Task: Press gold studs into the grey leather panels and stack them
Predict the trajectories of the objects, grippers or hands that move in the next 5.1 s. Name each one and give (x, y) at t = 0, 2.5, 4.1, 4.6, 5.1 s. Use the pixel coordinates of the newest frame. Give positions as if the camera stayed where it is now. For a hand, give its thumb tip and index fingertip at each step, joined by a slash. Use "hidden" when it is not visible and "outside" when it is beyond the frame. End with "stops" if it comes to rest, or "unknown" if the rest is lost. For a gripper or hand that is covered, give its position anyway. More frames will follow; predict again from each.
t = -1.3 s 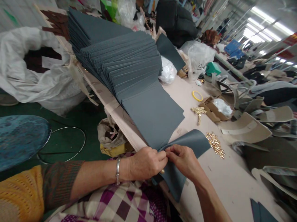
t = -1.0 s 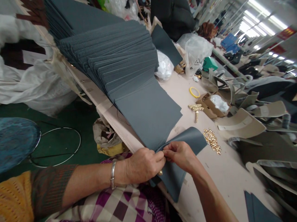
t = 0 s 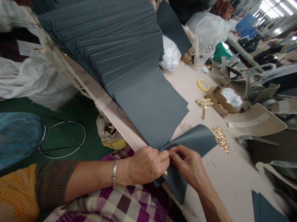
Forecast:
grey leather panel: (182, 160) outside stops
grey leather panel: (154, 109) (154, 109) (157, 136) (154, 140) (178, 151)
handful of gold studs: (165, 173) (195, 193) hidden hidden hidden
left hand: (164, 165)/(165, 163) (204, 206)/(195, 209) (139, 142)/(138, 147) (143, 151)/(147, 147) (152, 159)/(169, 147)

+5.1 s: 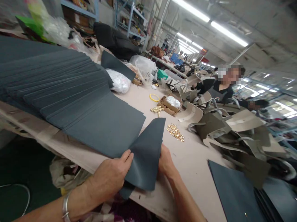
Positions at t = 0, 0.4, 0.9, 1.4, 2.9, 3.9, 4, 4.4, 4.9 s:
grey leather panel: (146, 157) (146, 158) (142, 156) (134, 158) (135, 156) (128, 147) (128, 146) stops
left hand: (113, 173)/(132, 155) (111, 178)/(130, 159) (117, 177)/(133, 161) (123, 176)/(127, 170) (122, 176)/(128, 168) (124, 172)/(128, 169) stops
right hand: (155, 147)/(155, 145) (174, 136)/(171, 134) (173, 135)/(173, 138) (133, 156)/(133, 157) (131, 156)/(130, 161) (131, 156)/(129, 159) (130, 157)/(128, 158) (132, 157)/(130, 159) (131, 157)/(130, 161)

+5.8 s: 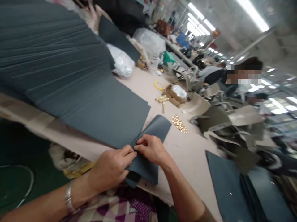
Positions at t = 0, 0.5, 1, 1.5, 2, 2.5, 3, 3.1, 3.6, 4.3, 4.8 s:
grey leather panel: (149, 148) (185, 161) (236, 181) stops
grey leather panel: (114, 112) (114, 112) (114, 112) (114, 112) (114, 112) (119, 118) (121, 136) (121, 136) (124, 137) (146, 143) (147, 144)
handful of gold studs: hidden (151, 187) (155, 175) (139, 166) (125, 158) (71, 161) (83, 154) (84, 151) (110, 155) (134, 159) (131, 159)
left hand: (122, 164)/(134, 158) (162, 190)/(162, 186) (160, 180)/(162, 174) (139, 173)/(146, 169) (120, 166)/(130, 152) (91, 156)/(90, 145) (102, 149)/(110, 142) (104, 146)/(109, 142) (106, 142)/(114, 144) (122, 162)/(136, 149) (119, 164)/(135, 149)
right hand: (139, 147)/(139, 146) (205, 169)/(204, 156) unknown

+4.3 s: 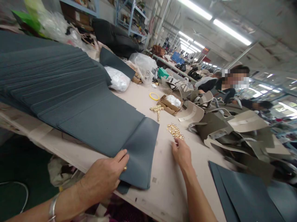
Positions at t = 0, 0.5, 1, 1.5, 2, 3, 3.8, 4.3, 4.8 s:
grey leather panel: (139, 153) (141, 153) (140, 154) (140, 153) (133, 154) (123, 153) (138, 153) (197, 179) (246, 205)
handful of gold studs: (124, 169) (122, 169) (123, 170) (124, 170) (124, 171) (122, 175) (122, 173) (139, 198) (143, 188)
left hand: (111, 172)/(128, 159) (108, 174)/(127, 158) (111, 172)/(127, 159) (111, 173)/(127, 159) (118, 172)/(126, 164) (121, 172)/(122, 169) (113, 171)/(125, 164) (146, 197)/(147, 197) (148, 193)/(145, 201)
right hand: (172, 143)/(172, 140) (179, 139)/(178, 140) (180, 149)/(178, 148) (179, 150)/(177, 150) (169, 146)/(170, 148) (126, 155)/(126, 160) (129, 153)/(131, 151) (209, 179)/(210, 162) (182, 190)/(181, 180)

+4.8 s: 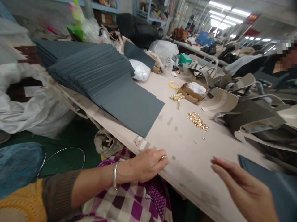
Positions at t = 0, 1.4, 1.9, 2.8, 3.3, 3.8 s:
grey leather panel: (138, 108) (138, 126) (139, 125) (167, 138) (167, 136) (164, 138)
handful of gold studs: (163, 157) hidden hidden (149, 148) (149, 150) (149, 151)
left hand: (168, 161)/(165, 167) (124, 128)/(128, 131) (126, 128)/(131, 131) (141, 146)/(154, 137) (145, 148)/(154, 140) (149, 150)/(150, 145)
right hand: (201, 166)/(201, 158) (130, 124)/(133, 127) (131, 123)/(135, 123) (206, 136)/(204, 136) (188, 131)/(189, 131) (153, 136)/(151, 139)

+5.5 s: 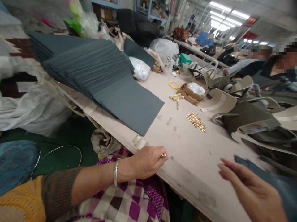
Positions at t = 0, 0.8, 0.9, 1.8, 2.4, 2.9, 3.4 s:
grey leather panel: (137, 106) (137, 106) (137, 106) (135, 109) (138, 125) (141, 123) (160, 134)
handful of gold studs: (164, 155) (143, 145) (141, 144) (116, 129) (111, 129) (130, 137) (146, 144)
left hand: (166, 157)/(164, 161) (140, 148)/(143, 150) (138, 147)/(140, 150) (121, 128)/(125, 124) (124, 127)/(125, 129) (125, 123)/(127, 130) (137, 142)/(148, 134)
right hand: (223, 169)/(223, 164) (143, 146)/(140, 143) (141, 145)/(138, 142) (132, 118)/(134, 119) (133, 123)/(136, 126) (129, 121)/(134, 122) (161, 126)/(161, 125)

